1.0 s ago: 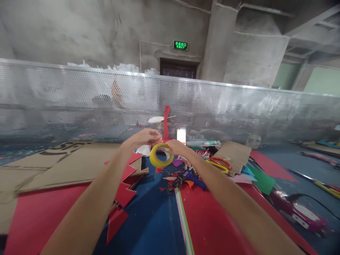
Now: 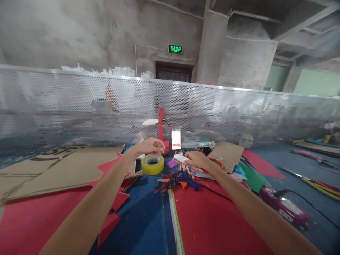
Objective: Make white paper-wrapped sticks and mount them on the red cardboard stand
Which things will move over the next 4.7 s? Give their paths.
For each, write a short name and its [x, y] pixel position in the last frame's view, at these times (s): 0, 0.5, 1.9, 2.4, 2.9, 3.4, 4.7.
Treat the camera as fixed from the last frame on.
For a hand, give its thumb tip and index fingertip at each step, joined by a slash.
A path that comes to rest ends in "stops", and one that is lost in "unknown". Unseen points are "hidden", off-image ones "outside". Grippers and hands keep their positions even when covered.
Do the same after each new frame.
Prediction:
slim white paper-wrapped stick: [185, 160] [177, 145] [170, 147] [169, 148] [169, 147] [174, 144] [169, 152]
left hand: [165, 150]/[164, 150] [164, 139]/[165, 139] [164, 141]/[168, 140] [165, 147]/[169, 145] [161, 142]/[169, 137] [169, 141]/[171, 133] [164, 156]/[170, 150]
right hand: [185, 162]/[186, 160] [178, 147]/[175, 146] [164, 152]/[169, 149] [165, 147]/[166, 150] [170, 149]/[166, 149] [173, 144]/[172, 146] [166, 155]/[163, 145]

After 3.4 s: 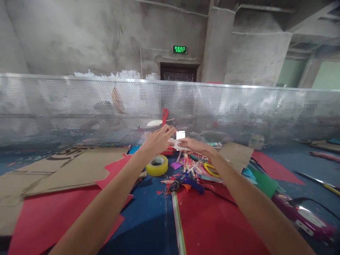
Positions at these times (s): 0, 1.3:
slim white paper-wrapped stick: [177, 145] [173, 153]
left hand: [173, 142]/[175, 135] [168, 158]/[174, 152]
right hand: [176, 145]/[175, 147] [170, 157]/[167, 146]

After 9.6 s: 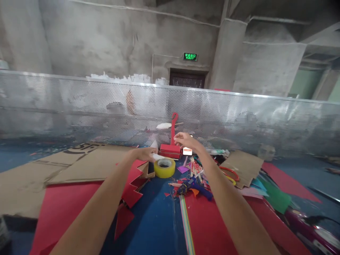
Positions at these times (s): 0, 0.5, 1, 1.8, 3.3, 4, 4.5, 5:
slim white paper-wrapped stick: [159, 157] [152, 143] [155, 141] [162, 137] [151, 152] [150, 159] [150, 161] [154, 162]
plump white paper-wrapped stick: [165, 126] [165, 126] [165, 132] [174, 120] [164, 131] [160, 138] stops
red cardboard stand: [172, 142] [172, 143] [172, 144] [182, 144] stops
left hand: [154, 163]/[155, 158] [148, 148]/[147, 149] unknown
right hand: [175, 138]/[175, 139] [171, 130]/[174, 128] [173, 136]/[173, 133] [183, 124]/[183, 123] [176, 128]/[177, 133] [172, 133]/[173, 137] [172, 133]/[170, 134] [172, 132]/[172, 134]

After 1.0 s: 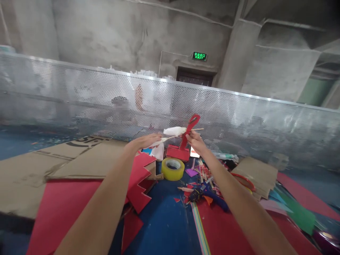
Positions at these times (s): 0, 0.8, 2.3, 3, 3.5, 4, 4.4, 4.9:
slim white paper-wrapped stick: [165, 139] [175, 136] [164, 152] [162, 159] [163, 161] [167, 162] [168, 162] [169, 160]
plump white paper-wrapped stick: [176, 131] [190, 118] [180, 130] [174, 137] [175, 137] [175, 137] [176, 135] [177, 133]
red cardboard stand: [183, 144] [197, 145] [199, 144] [194, 145] [194, 145] [196, 146] stops
right hand: [185, 135]/[184, 132] [200, 123]/[199, 123] [194, 126]/[193, 132] [189, 132]/[188, 137] [189, 132]/[185, 133] [190, 131]/[187, 133] [190, 130]/[189, 133] [192, 128]/[192, 133]

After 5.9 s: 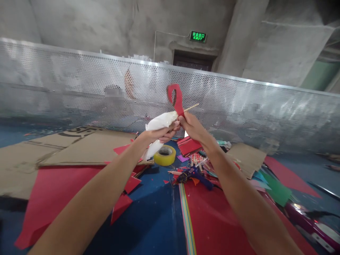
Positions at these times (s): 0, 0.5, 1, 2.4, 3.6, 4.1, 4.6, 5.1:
slim white paper-wrapped stick: [154, 148] [152, 146] [159, 139] [174, 125] [177, 119] [180, 115] stops
plump white paper-wrapped stick: [163, 120] [162, 121] [171, 115] [172, 117] [177, 111] [182, 107] stops
red cardboard stand: [184, 131] [183, 132] [191, 133] [190, 137] [192, 134] [194, 132] [189, 134] [186, 135]
left hand: [182, 123]/[175, 132] [180, 124]/[173, 132] [177, 125]/[177, 134] [173, 128]/[175, 122] [171, 112]/[171, 112] [172, 119]/[169, 113] [181, 149]/[181, 135] [175, 148]/[178, 137]
right hand: [178, 116]/[178, 121] [176, 117]/[176, 122] [184, 111]/[185, 116] [183, 118]/[184, 118] [189, 114]/[187, 114] [194, 111]/[194, 109] [193, 111]/[194, 110] [193, 115]/[195, 117]

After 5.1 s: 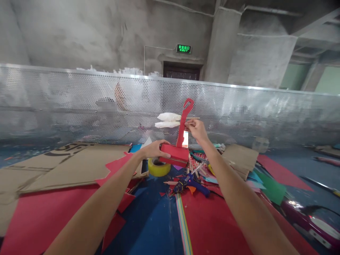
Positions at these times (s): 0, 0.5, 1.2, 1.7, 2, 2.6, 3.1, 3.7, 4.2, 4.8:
slim white paper-wrapped stick: [169, 125] [168, 123] [165, 124] [165, 126] [163, 125] [162, 124] [160, 125] [173, 114] [159, 126] [159, 126]
plump white paper-wrapped stick: [171, 117] [169, 115] [165, 115] [165, 118] [163, 117] [162, 117] [160, 118] [175, 107] [159, 121] [160, 120]
red cardboard stand: [179, 142] [179, 142] [176, 141] [176, 142] [175, 142] [174, 141] [173, 140] [180, 131] [167, 139] [167, 139]
left hand: [169, 156]/[171, 145] [168, 150]/[169, 139] [160, 124]/[159, 121] [162, 125]/[161, 123] [160, 125]/[159, 123] [155, 125]/[153, 124] [154, 129]/[151, 125] [154, 155]/[158, 149] [147, 151]/[146, 149] [147, 157]/[145, 155]
right hand: [184, 122]/[186, 124] [184, 121]/[188, 123] [181, 123]/[183, 124] [180, 123]/[182, 125] [179, 123]/[182, 120] [176, 131]/[181, 130] [172, 137]/[174, 134] [181, 127]/[182, 125] [168, 134]/[168, 133] [169, 138]/[169, 135]

